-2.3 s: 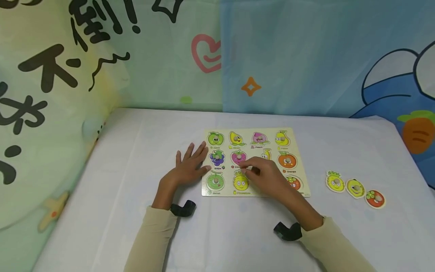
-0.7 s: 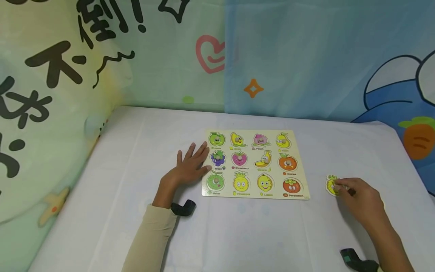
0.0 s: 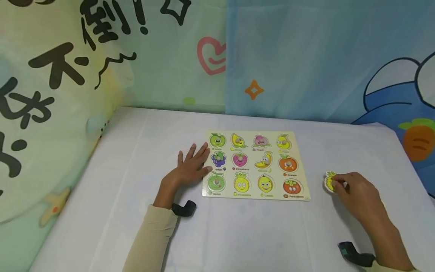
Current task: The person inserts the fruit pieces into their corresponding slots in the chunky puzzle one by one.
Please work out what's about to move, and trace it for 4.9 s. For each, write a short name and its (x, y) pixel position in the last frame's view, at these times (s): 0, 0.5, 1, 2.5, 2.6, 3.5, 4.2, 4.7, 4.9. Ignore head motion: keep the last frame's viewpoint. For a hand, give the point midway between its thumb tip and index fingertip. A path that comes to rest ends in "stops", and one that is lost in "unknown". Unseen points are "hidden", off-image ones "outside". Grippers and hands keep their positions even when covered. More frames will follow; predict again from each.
yellow pineapple puzzle piece: (331, 182) (314, 176) (294, 174) (241, 182) stops
right hand: (337, 181) (318, 175) (300, 173) (249, 181) (248, 182) (248, 182) (272, 183) (284, 183) (287, 184)

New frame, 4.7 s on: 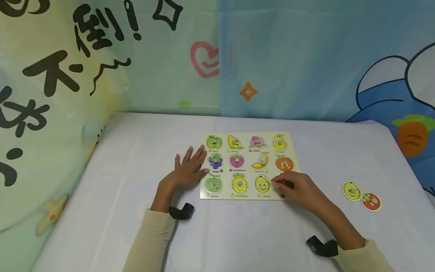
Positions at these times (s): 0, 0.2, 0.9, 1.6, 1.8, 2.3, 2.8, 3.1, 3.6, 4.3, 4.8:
yellow lemon puzzle piece: (351, 191) (351, 191) (351, 191) (351, 191) (351, 191) (351, 191) (350, 191) (346, 186) (331, 185) (302, 184) (279, 183)
right hand: (280, 183) (284, 183) (312, 180) (343, 187) (350, 187) (355, 187) (358, 188) (352, 184) (336, 184) (308, 181) (287, 183)

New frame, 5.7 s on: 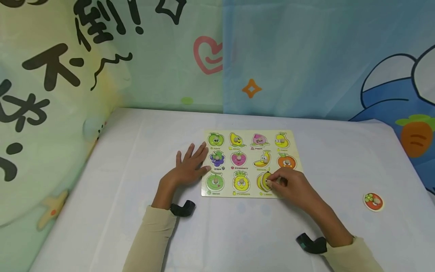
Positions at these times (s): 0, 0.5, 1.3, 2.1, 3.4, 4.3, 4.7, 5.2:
red-orange persimmon puzzle piece: (373, 202) (373, 202) (373, 202) hidden (375, 200) (357, 193) (335, 186) (309, 183)
right hand: (275, 181) (271, 181) (273, 180) (341, 174) (377, 196) (366, 192) (339, 186) (315, 182)

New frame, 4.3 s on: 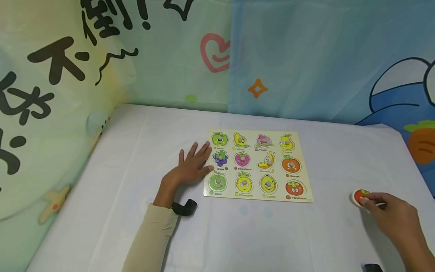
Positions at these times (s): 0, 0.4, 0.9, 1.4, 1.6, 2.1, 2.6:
red-orange persimmon puzzle piece: (362, 198) (339, 190) (314, 187) (297, 187) stops
right hand: (371, 197) (344, 190) (319, 186) (303, 186) (301, 185) stops

